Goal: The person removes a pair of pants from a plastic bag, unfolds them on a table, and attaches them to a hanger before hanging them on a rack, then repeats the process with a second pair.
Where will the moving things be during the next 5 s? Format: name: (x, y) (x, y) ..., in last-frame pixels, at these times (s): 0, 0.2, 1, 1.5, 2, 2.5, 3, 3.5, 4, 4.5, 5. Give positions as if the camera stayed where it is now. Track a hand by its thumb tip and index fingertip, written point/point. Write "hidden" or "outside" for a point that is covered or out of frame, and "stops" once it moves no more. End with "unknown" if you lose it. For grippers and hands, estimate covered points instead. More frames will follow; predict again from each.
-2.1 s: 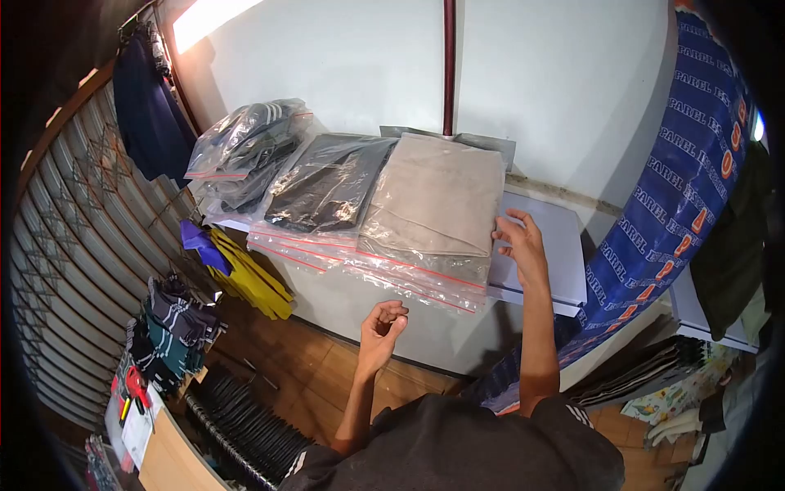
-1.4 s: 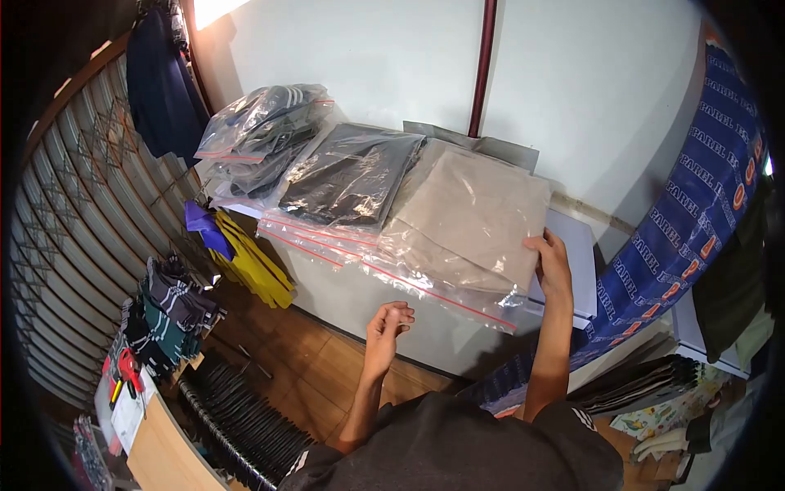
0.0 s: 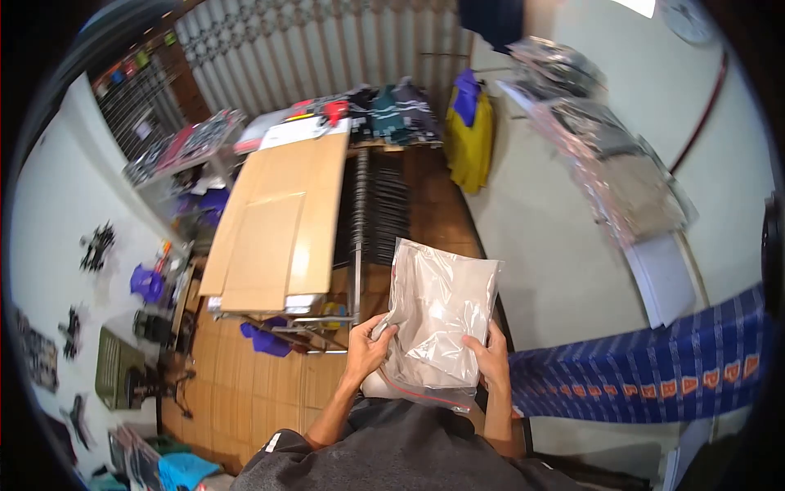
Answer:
beige pants: (442, 314) (364, 318) (249, 291) (255, 245) (257, 223) (248, 223) stops
clear plastic zip bag: (440, 322) (366, 326) (251, 298) (256, 251) (257, 228) (246, 228) stops
left hand: (395, 329)/(395, 321) (320, 335)/(320, 327) (223, 321)/(221, 303) (229, 273)/(221, 257) (233, 249)/(223, 235) (228, 255)/(217, 236) (258, 277)/(259, 266) (263, 269)/(262, 260) (265, 272)/(264, 264) (262, 269)/(262, 263) (260, 268)/(263, 265)
right hand: (465, 339)/(472, 317) (394, 330)/(397, 309) (275, 312)/(280, 294) (281, 261)/(284, 244) (276, 240)/(281, 223) (266, 263)/(273, 248) (270, 270)/(280, 256) (265, 269)/(277, 258) (268, 270)/(276, 261) stops

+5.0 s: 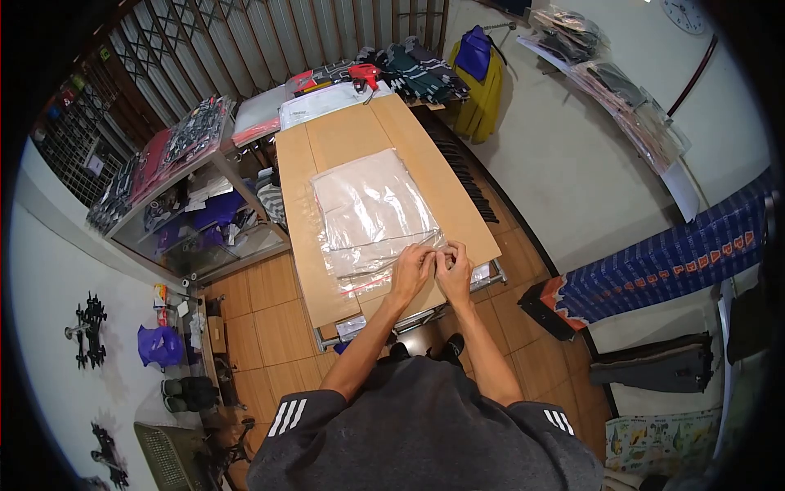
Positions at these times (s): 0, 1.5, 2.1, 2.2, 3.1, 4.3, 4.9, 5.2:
beige pants: (373, 210) (373, 210) (373, 210) (373, 210) (373, 210) (375, 209) (382, 226) (387, 248)
left hand: (432, 254)/(432, 250) (403, 269)/(398, 254) (359, 218)/(355, 204) (358, 212)/(356, 199) (371, 276)/(370, 254) (342, 198)/(318, 180) (346, 186)/(313, 179) (341, 185)/(315, 178)
right hand: (441, 252)/(447, 244) (433, 261)/(438, 263) (432, 263)/(437, 264) (431, 263)/(438, 264) (434, 262)/(441, 262) (391, 267)/(393, 258) (403, 279)/(406, 277) (410, 309)/(410, 306)

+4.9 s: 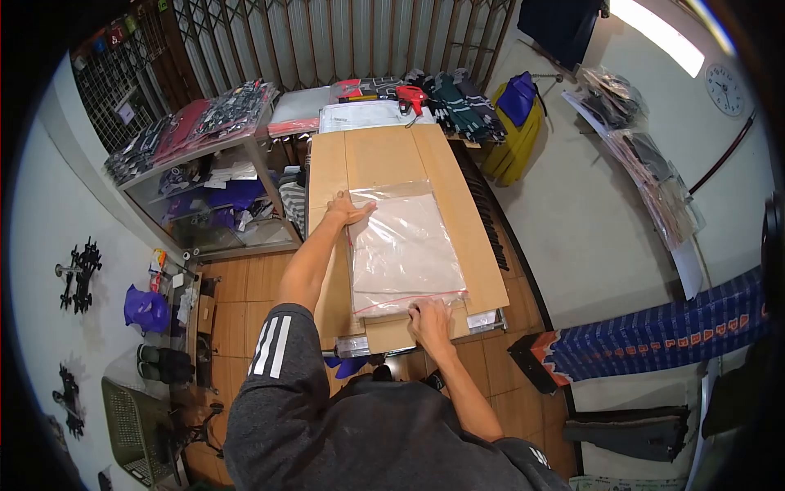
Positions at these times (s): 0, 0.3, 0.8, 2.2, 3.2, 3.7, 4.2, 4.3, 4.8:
beige pants: (404, 254) (405, 278) stops
clear plastic zip bag: (402, 244) (403, 249) (398, 249) (232, 257) (169, 338) (183, 262) (216, 204) (225, 188) (265, 123)
left hand: (376, 206)/(344, 191) (370, 204)/(345, 190) (346, 195)/(341, 198) (85, 279)/(99, 279) (100, 330)/(104, 332) (128, 237)/(131, 238) (176, 167)/(179, 170) (187, 152)/(190, 154) (234, 94)/(236, 94)
right hand: (414, 311)/(416, 309) (416, 341)/(416, 338) (414, 337)/(426, 314) (388, 323)/(385, 300) (170, 282)/(172, 286) (199, 209)/(200, 212) (248, 176)/(249, 179) (257, 157)/(258, 159) (297, 95)/(300, 96)

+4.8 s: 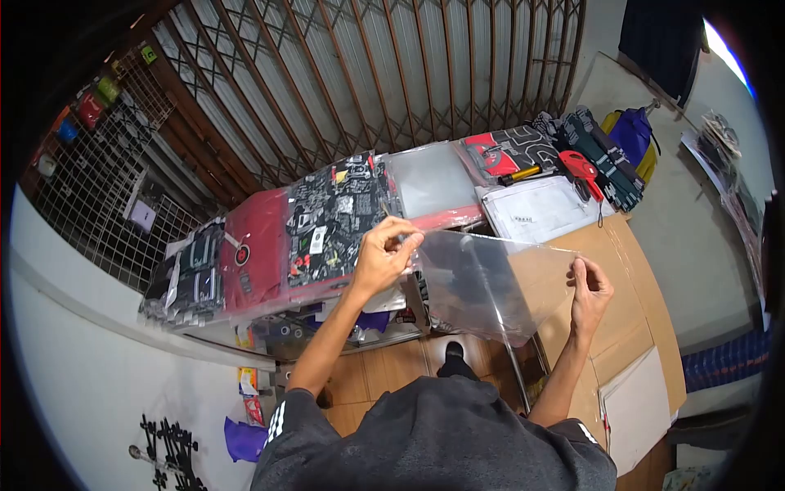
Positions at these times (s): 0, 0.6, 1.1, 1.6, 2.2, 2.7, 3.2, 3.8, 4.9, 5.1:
clear plastic zip bag: (485, 282) (451, 177) (427, 184) (428, 183) (428, 185) (429, 179) (436, 188) stops
left hand: (418, 237)/(420, 236) (408, 119)/(411, 124) (388, 134)/(390, 137) (431, 185)/(424, 176) (438, 232)/(434, 211) (450, 232)/(448, 209) (397, 394)/(390, 377) (480, 461)/(480, 438) (636, 477)/(645, 460) (641, 465)/(644, 445)
right hand: (577, 261)/(574, 258) (512, 136)/(518, 128) (445, 198)/(448, 184) (446, 194)/(452, 181) (445, 196)/(450, 182) (446, 215)/(452, 200) (471, 380)/(471, 381) (514, 471)/(514, 467) outside outside

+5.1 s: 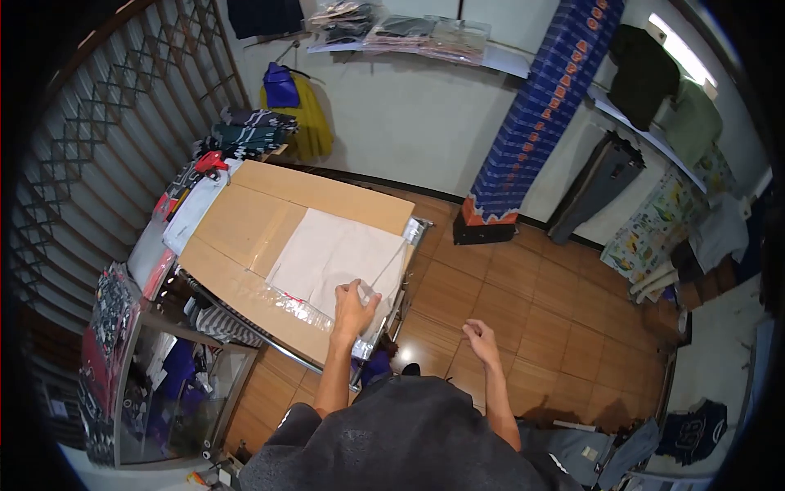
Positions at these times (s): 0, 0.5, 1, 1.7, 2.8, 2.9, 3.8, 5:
beige pants: (340, 266) (336, 269) (334, 273) (326, 275) (302, 253) (300, 254) (299, 242) (321, 255)
left hand: (378, 298)/(357, 281) (372, 280)/(353, 280) (362, 258)/(345, 273) (352, 257)/(322, 274) (266, 255)/(252, 257) (262, 254)/(250, 259) (326, 272)/(321, 267) (404, 284)/(394, 281)
right hand: (465, 327)/(465, 321) (388, 229)/(386, 225) (326, 225)/(316, 221) (329, 233)/(316, 226) (339, 257)/(325, 234) (337, 256)/(324, 234) (380, 184)/(362, 211) (389, 259)/(375, 240)

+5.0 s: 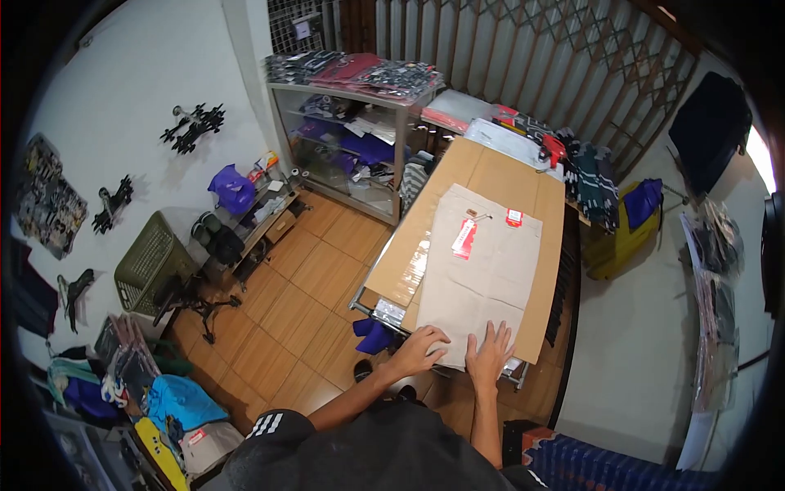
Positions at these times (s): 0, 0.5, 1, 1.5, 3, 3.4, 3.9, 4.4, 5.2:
beige pants: (478, 273) (324, 215) stops
black clip hanger: hidden hidden hidden (114, 213) (114, 213) (114, 213) (153, 240) (233, 275) (356, 336)
left hand: (444, 352)/(447, 341) (304, 348)/(305, 338) (216, 335)/(215, 329) (190, 296)/(191, 293) (96, 233)/(95, 233) (94, 229)/(94, 229) (128, 243)/(128, 243) (198, 253)/(200, 247) (333, 282)/(339, 276)
right hand: (473, 338)/(493, 324) (328, 319)/(329, 306) (321, 335)/(326, 334) (296, 306)/(296, 310) (129, 190)/(132, 189) (130, 192)/(134, 190) (173, 229)/(178, 229) (265, 298)/(267, 303) (373, 396)/(377, 402)

